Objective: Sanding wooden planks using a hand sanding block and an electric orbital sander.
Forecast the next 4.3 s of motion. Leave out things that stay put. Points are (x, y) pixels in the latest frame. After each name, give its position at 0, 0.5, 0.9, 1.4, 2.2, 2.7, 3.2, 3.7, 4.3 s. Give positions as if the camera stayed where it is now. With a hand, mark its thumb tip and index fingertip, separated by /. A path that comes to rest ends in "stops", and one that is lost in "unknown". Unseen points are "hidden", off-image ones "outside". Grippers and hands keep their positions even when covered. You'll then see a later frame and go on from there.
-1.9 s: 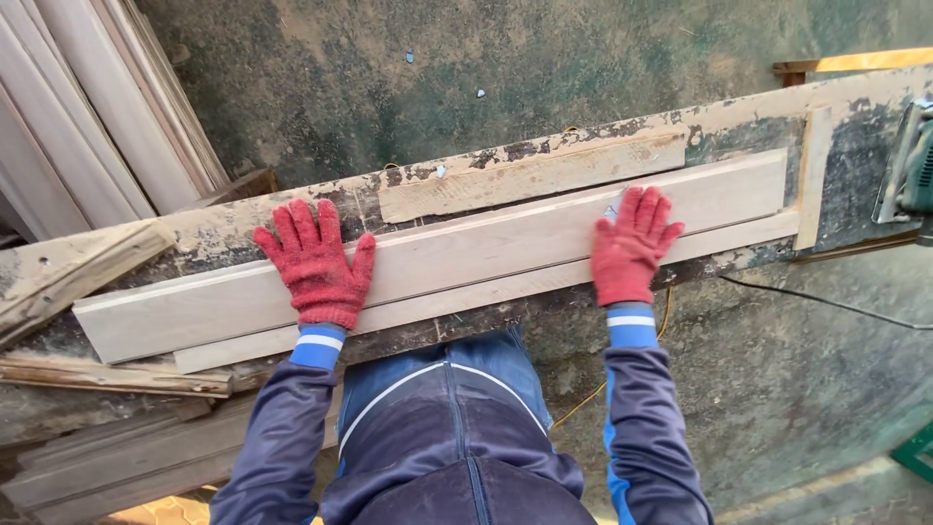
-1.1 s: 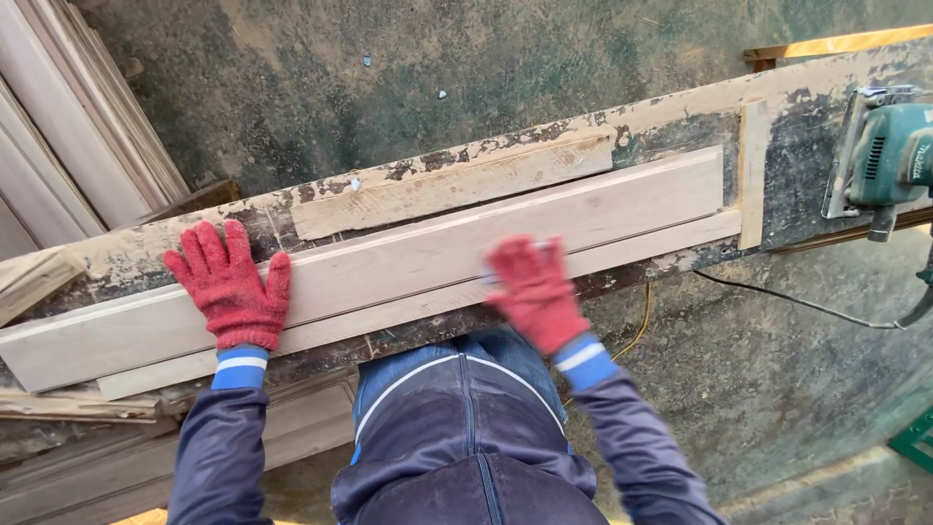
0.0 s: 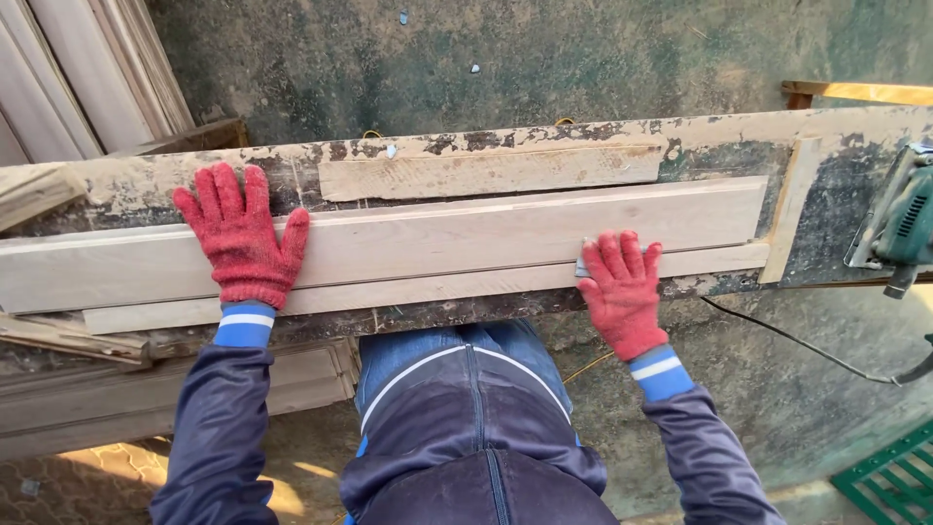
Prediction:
small blue-grey sanding block: (589, 262) (593, 221) (493, 248) (533, 253) (649, 244) (663, 227) (681, 215) (521, 229) (251, 244)
wide pale wooden plank: (408, 244) (402, 243) (397, 244) (395, 241) (394, 243) (400, 244) (396, 250) (356, 249) (316, 252)
left hand: (311, 210)/(257, 168) (307, 212)/(254, 170) (303, 215)/(253, 174) (300, 212)/(250, 171) (299, 211)/(247, 170) (303, 212)/(251, 174) (299, 216)/(246, 170) (216, 214)/(148, 180) (39, 227)/outside
right hand: (580, 284)/(583, 240) (576, 240)/(600, 209) (466, 288)/(472, 239) (491, 298)/(521, 242) (611, 252)/(663, 219) (629, 241)/(685, 210) (653, 227)/(704, 200) (497, 261)/(530, 207) (238, 294)/(241, 235)

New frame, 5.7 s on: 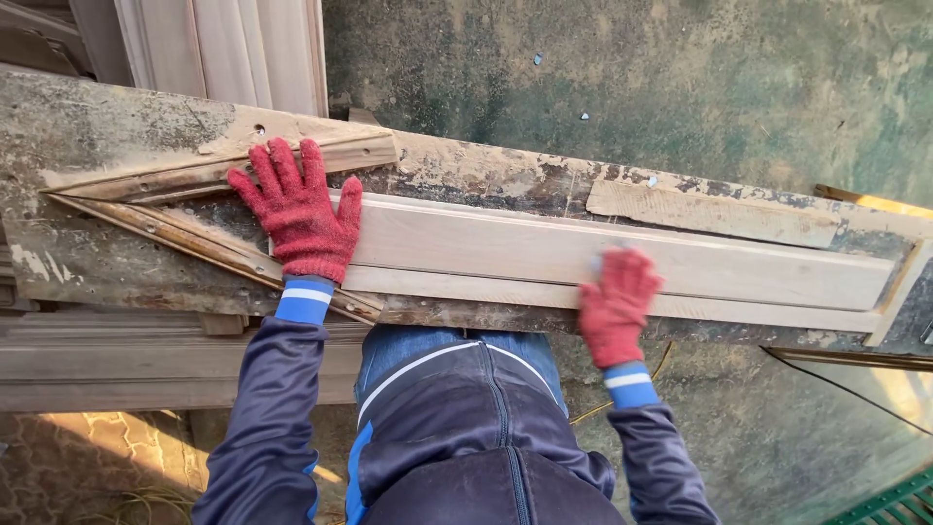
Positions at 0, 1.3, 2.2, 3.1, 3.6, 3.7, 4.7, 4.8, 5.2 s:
small blue-grey sanding block: (604, 262) (497, 255) (279, 255) (285, 247) (305, 255) (307, 258) (286, 248) (356, 257) (398, 254)
wide pale wooden plank: (598, 257) (565, 239) (563, 242) (572, 243) (575, 237) (577, 240) (575, 234) (572, 234) (580, 235)
left hand: (359, 178)/(307, 143) (282, 251)/(265, 237) (279, 251)/(255, 228) (285, 252)/(281, 247) (291, 249)/(286, 246) (291, 248)/(286, 248) (288, 251)/(284, 247) (291, 250)/(285, 248) (298, 251)/(282, 240)
right hand: (582, 284)/(608, 247) (505, 296)/(493, 256) (292, 303)/(278, 253) (303, 296)/(279, 256) (327, 307)/(304, 263) (321, 310)/(301, 264) (299, 299)/(283, 259) (359, 300)/(348, 261) (379, 312)/(391, 249)

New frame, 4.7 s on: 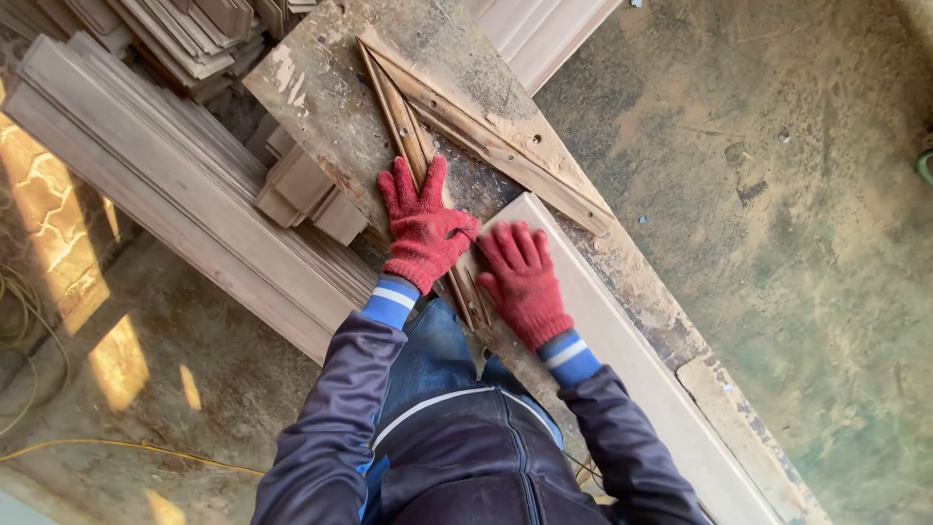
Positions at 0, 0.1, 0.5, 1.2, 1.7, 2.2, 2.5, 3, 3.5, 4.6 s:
small blue-grey sanding block: (497, 233) (535, 281) (557, 302) (575, 296) (667, 420) (635, 424) (571, 331) (596, 353) (627, 381) (591, 353)
wide pale wooden plank: (641, 379) (639, 377) (642, 382) (635, 390) (642, 395) (639, 401) (644, 398) (637, 390) (632, 373) (630, 382)
left hand: (474, 229)/(470, 223) (476, 230)/(470, 224) (476, 233)/(472, 216) (486, 230)/(475, 186) (540, 221)/(535, 185) (583, 277)/(606, 230) (586, 278)/(589, 225) (581, 268)/(578, 215) (582, 259)/(588, 206) (582, 260)/(590, 208)
right hand: (474, 277)/(481, 236) (512, 313)/(521, 277) (510, 332)/(549, 292) (519, 310)/(575, 281) (638, 406)/(683, 414) (609, 435)/(640, 416) (545, 357)/(571, 320) (576, 376)/(591, 340) (605, 407)/(623, 368) (572, 385)/(591, 342)

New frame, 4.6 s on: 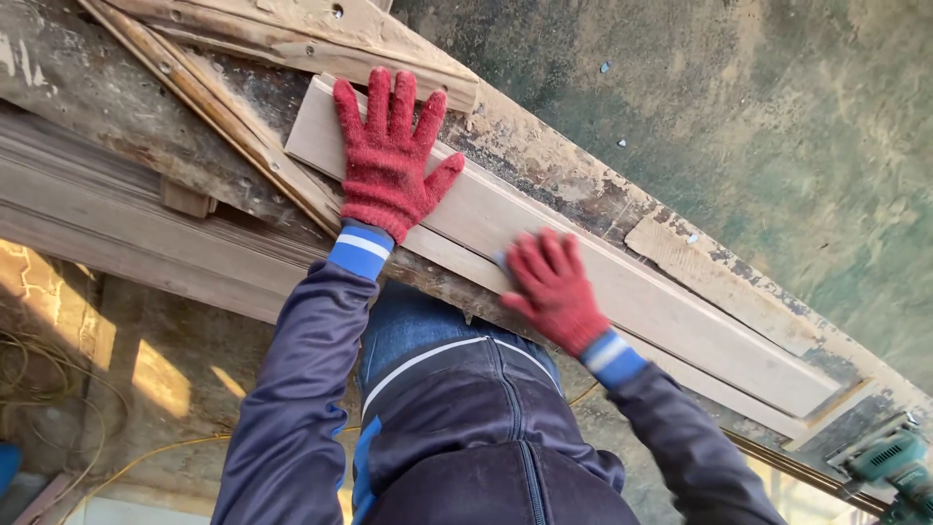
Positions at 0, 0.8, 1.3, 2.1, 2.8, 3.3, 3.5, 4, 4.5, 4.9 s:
small blue-grey sanding block: (512, 258) (470, 209) (504, 218) (596, 272) (643, 318) (639, 303) (741, 351) (694, 325) (696, 326) (812, 391)
wide pale wooden plank: (583, 270) (605, 278) (607, 283) (606, 283) (603, 279) (596, 280) (599, 285) (618, 291) (625, 296) (623, 297)
left hand: (464, 156)/(443, 87) (454, 153)/(444, 100) (453, 155)/(442, 99) (435, 140)/(436, 90) (624, 228)/(596, 182) (618, 227)/(585, 178) (589, 212)/(586, 175) (613, 225)/(601, 181) stops
right hand: (498, 300)/(509, 246) (443, 254)/(470, 195) (458, 256)/(502, 206) (564, 295)/(609, 263) (627, 351)/(639, 306) (613, 345)/(636, 291) (708, 369)/(752, 341) (663, 347)/(705, 315) (655, 356)/(697, 319) (786, 387)/(828, 388)

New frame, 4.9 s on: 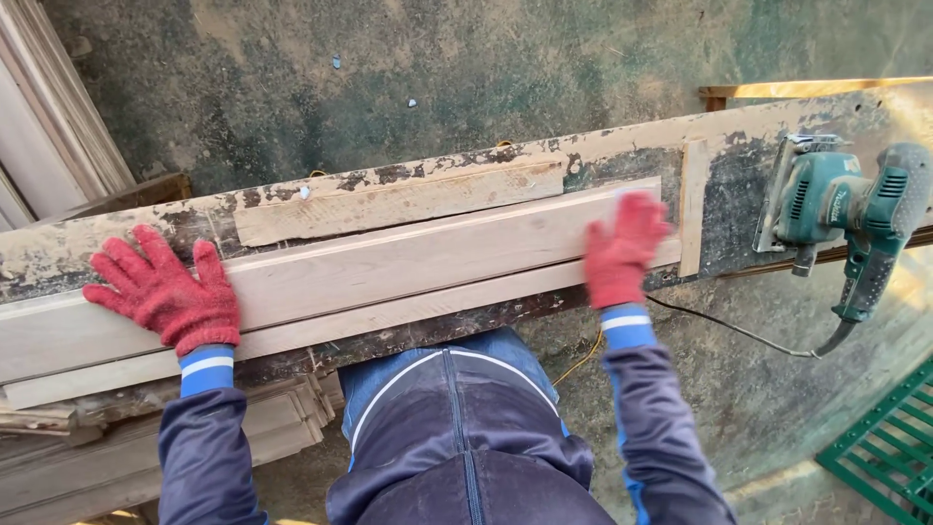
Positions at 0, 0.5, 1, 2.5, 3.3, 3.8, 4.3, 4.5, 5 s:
small blue-grey sanding block: (624, 209) (630, 229) (612, 239) (506, 241) (82, 339) outside outside outside outside
wide pale wooden plank: (321, 280) (324, 275) (322, 276) (259, 292) (225, 279) (211, 288) (185, 300) (164, 316) (192, 292)
left hand: (207, 245)/(141, 225) (206, 242)/(141, 225) (201, 244)/(138, 226) (202, 240)/(138, 227) (235, 319)/(210, 299) (243, 346)/(234, 318) (218, 353)/(214, 324) (200, 351)/(171, 330) (232, 341)/(220, 320)
right hand: (599, 224)/(635, 194) (608, 250)/(636, 217) (586, 259)/(614, 229) (491, 274)/(500, 232) (105, 380)/(104, 346) outside outside outside outside

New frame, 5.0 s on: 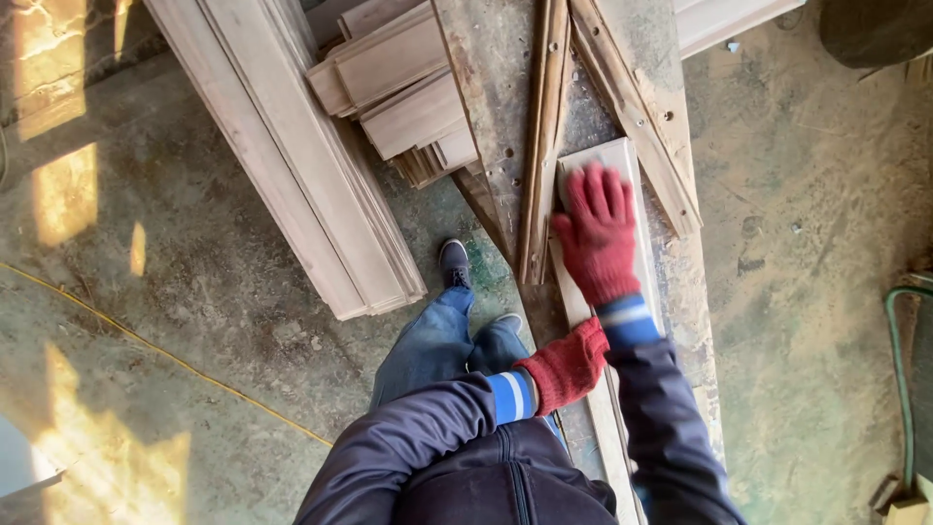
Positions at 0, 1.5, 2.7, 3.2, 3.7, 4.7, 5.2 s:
small blue-grey sanding block: (582, 172) (655, 388) (666, 514) outside outside (617, 433) (576, 255)
wide pale wooden plank: (630, 343) (640, 379) (655, 444) (656, 458) (649, 456) (632, 400) (657, 388)
left hand: (584, 369)/(598, 355) (577, 360)/(591, 341) (660, 425)/(690, 398) (670, 454)/(687, 410) (666, 445)/(683, 403) (558, 161)/(548, 160) (561, 155)/(552, 144)
right hand: (553, 221)/(566, 176) (630, 406)/(644, 379) (638, 505)/(668, 506) outside outside (617, 440)/(633, 425) (577, 265)/(596, 244)

